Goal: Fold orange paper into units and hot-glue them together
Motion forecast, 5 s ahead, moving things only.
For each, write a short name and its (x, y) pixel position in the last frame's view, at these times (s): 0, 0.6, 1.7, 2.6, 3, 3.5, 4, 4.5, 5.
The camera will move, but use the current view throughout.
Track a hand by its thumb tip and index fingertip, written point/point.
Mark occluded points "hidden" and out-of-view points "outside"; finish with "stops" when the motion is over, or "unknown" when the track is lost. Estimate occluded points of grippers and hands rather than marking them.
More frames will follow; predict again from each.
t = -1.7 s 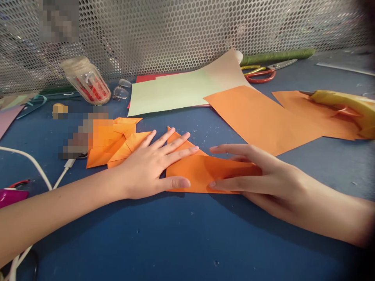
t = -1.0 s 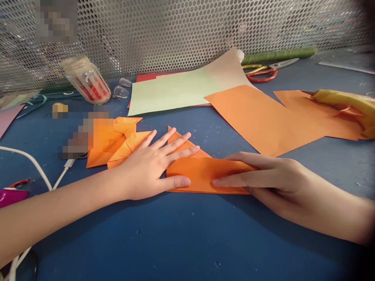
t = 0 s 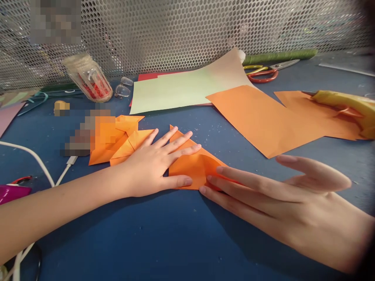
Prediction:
orange paper sheet with creases: (191, 162) (191, 161) (192, 160) (192, 154) (190, 150) (192, 153) (193, 153) (195, 154) (205, 221)
orange paper strip: (205, 173) (204, 173) (205, 175) (212, 173) (215, 173) (216, 174) (217, 174) (216, 178) (284, 218)
left hand: (199, 183)/(201, 147) (199, 189)/(200, 146) (199, 190)/(200, 148) (186, 186)/(195, 131) (180, 176)/(197, 190) (175, 190)/(179, 196) (170, 190)/(143, 196) (181, 203)/(192, 132) (203, 196)/(197, 173)
right hand: (236, 197)/(197, 192) (238, 179)/(204, 189) (243, 181)/(205, 191) unknown

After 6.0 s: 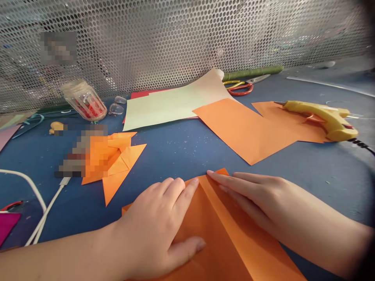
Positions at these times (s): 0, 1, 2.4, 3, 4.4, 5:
orange paper sheet with creases: (196, 230) (196, 224) (191, 221) (193, 225) (189, 228) (181, 212)
orange paper strip: (252, 234) (244, 228) (237, 211) (240, 212) (238, 198) (235, 193)
left hand: (206, 242)/(198, 183) (206, 241)/(199, 183) (209, 241)/(197, 176) (207, 249)/(208, 191) outside/(214, 199) (203, 252)/(216, 200)
right hand: (232, 187)/(204, 179) (233, 185)/(206, 181) (217, 186)/(205, 181) (225, 180)/(207, 186) (221, 192)/(213, 184) (227, 191)/(210, 186)

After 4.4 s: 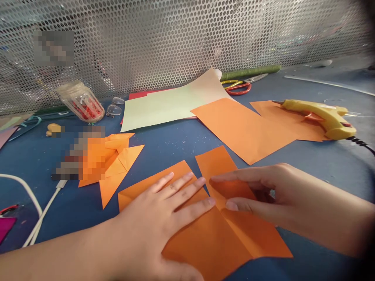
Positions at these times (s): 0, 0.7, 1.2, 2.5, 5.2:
orange paper sheet with creases: (187, 230) (179, 214) (176, 212) (173, 213) (210, 226)
orange paper strip: (237, 199) (234, 193) (235, 195) (236, 192) (271, 121)
left hand: outside/(213, 200) (202, 255)/(214, 202) (200, 259)/(223, 213) outside/(241, 238) (183, 223)/(189, 182)
right hand: (220, 192)/(212, 184) (226, 192)/(209, 187) (229, 209)/(209, 189) (246, 224)/(203, 182) unknown

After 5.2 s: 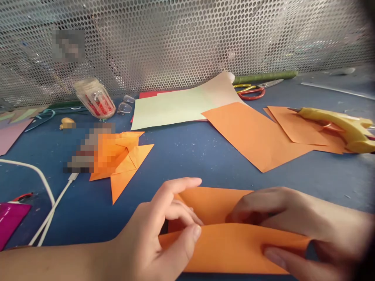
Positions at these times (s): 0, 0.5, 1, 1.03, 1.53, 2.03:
orange paper sheet with creases: (226, 230) (227, 223) (226, 218) stops
left hand: (195, 225)/(205, 184) (206, 245)/(207, 254) (196, 239)/(211, 228) (197, 239)/(211, 228) (199, 239)/(213, 230) (198, 241)/(210, 230)

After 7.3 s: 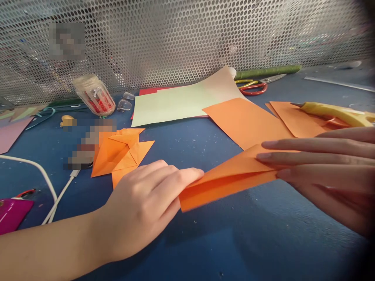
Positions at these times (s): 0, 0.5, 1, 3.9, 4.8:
orange paper sheet with creases: (231, 176) (227, 185) (215, 200) (228, 194) (224, 199)
left hand: (170, 179)/(200, 177) (211, 233)/(214, 181) (172, 185)/(198, 155) (172, 201)/(211, 193) (191, 217)/(203, 214)
right hand: (284, 170)/(266, 174) (254, 182)/(266, 189) (243, 209)/(227, 204) (222, 192)/(218, 204) unknown

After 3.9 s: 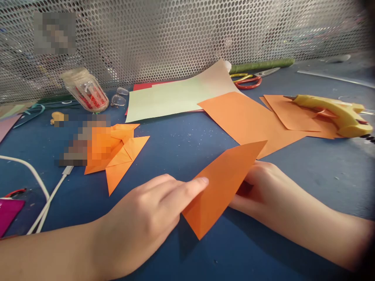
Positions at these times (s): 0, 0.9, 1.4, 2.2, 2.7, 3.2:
orange paper sheet with creases: (221, 186) (218, 190) (226, 190) (235, 217) (234, 216) (229, 213)
left hand: (167, 194)/(205, 185) (185, 209)/(198, 206) (175, 193)/(199, 202) (193, 214)/(198, 197) (191, 214)/(197, 197) (189, 213)/(196, 178)

